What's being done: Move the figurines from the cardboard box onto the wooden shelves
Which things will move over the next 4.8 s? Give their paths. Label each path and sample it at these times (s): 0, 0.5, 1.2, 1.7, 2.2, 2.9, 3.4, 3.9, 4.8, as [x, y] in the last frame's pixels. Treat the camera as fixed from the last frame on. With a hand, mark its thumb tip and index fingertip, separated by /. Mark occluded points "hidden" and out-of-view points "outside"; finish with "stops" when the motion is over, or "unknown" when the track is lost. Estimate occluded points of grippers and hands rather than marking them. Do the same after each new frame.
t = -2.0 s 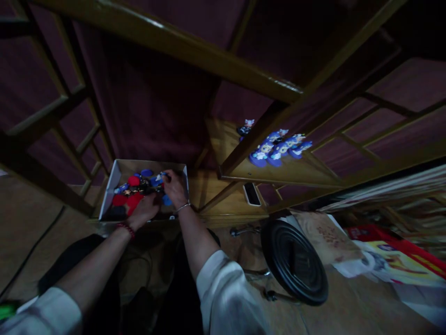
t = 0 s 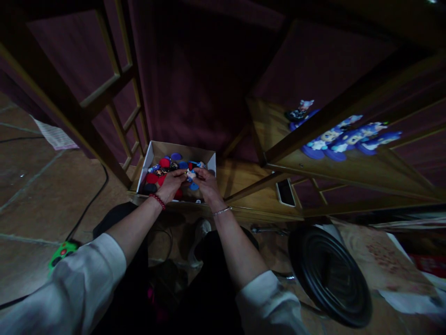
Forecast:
left hand: [190, 175]/[190, 172] [194, 176]/[193, 170] [196, 178]/[195, 172] [189, 179]/[190, 175] [187, 188]/[190, 185] [185, 189]/[189, 185] [186, 184]/[189, 176] unknown

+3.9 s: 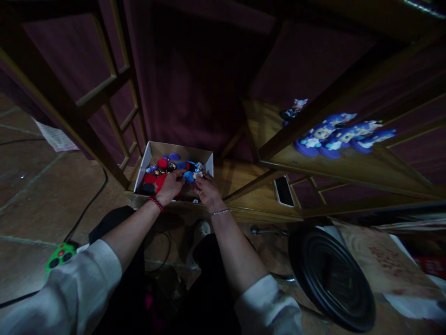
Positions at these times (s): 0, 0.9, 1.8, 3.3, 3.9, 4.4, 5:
right hand: [196, 175]/[200, 176] [194, 173]/[197, 171] [194, 174]/[195, 170] stops

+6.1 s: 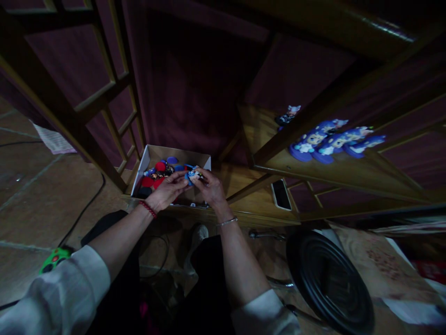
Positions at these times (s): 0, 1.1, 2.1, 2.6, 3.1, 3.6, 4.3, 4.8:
small figurine with light blue base: [193, 176] [191, 183] [196, 217] [177, 233] [196, 261] [229, 298] [233, 265] [231, 266]
left hand: [188, 181]/[189, 173] [184, 188]/[184, 180] [193, 252]/[196, 214] [165, 265]/[168, 232] [185, 302]/[193, 263] [214, 323]/[223, 269] [222, 307]/[220, 237] [222, 290]/[217, 226]
right hand: [193, 179]/[192, 171] [192, 187]/[191, 177] [196, 216]/[198, 195] [174, 244]/[176, 211] [193, 277]/[186, 224] unknown

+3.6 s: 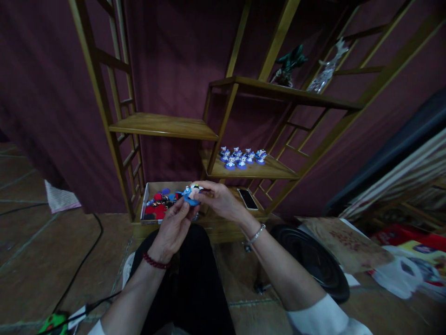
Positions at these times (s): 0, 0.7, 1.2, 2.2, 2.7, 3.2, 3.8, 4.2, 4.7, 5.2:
small figurine with light blue base: [192, 195] [195, 194] [195, 195] [197, 194] [202, 187] [213, 183] [229, 185] [249, 184] [263, 185] [268, 187]
left hand: [190, 202]/[192, 195] [193, 202]/[191, 190] [193, 201]/[190, 189] [195, 201]/[194, 193] [200, 192]/[199, 188] [212, 190]/[211, 185] [233, 190]/[229, 183] [252, 190]/[247, 181] [266, 189]/[262, 182] [271, 192]/[268, 186]
right hand: [193, 196]/[188, 189] [198, 196]/[193, 186] [198, 196]/[193, 189] [199, 197]/[192, 191] [203, 189]/[201, 180] [215, 185]/[210, 179] [230, 186]/[225, 182] [250, 186]/[243, 179] [263, 186]/[257, 181] [270, 189]/[263, 184]

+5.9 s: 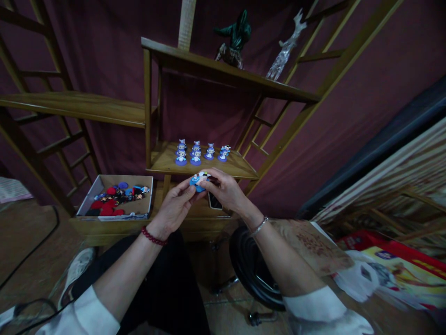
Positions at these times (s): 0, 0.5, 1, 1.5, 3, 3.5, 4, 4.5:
small figurine with light blue base: [199, 181] [207, 178] [218, 170] [217, 171] [174, 185] [140, 187] [150, 186] [162, 186]
left hand: [197, 188]/[200, 179] [208, 184]/[208, 176] [220, 175]/[219, 169] [214, 176]/[215, 170] [173, 193]/[171, 185] [139, 194]/[139, 184] [149, 193]/[151, 181] [162, 192]/[163, 181]
right hand: [201, 184]/[196, 175] [210, 180]/[207, 170] [219, 170]/[219, 165] [219, 170]/[219, 168] [172, 190]/[175, 183] [140, 190]/[143, 182] [151, 189]/[154, 183] [162, 191]/[164, 181]

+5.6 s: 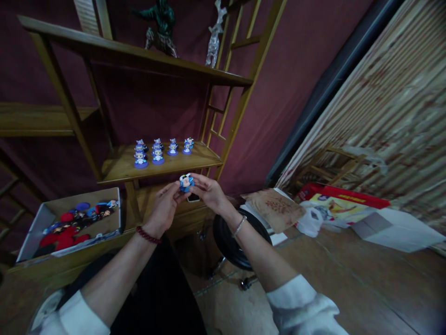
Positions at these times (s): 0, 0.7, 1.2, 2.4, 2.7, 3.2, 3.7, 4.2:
small figurine with light blue base: [186, 183] [192, 174] [201, 165] [199, 148] stops
left hand: [181, 183]/[183, 182] [197, 181]/[193, 172] [204, 172]/[202, 164] [198, 158]/[196, 160] [197, 158]/[195, 163] [198, 156]/[195, 158] stops
right hand: [188, 189]/[186, 175] [192, 178]/[192, 171] [200, 168]/[199, 165] [198, 149]/[198, 148] [197, 149]/[197, 147] [197, 149]/[197, 148] [198, 150]/[198, 148] [199, 149]/[200, 144]

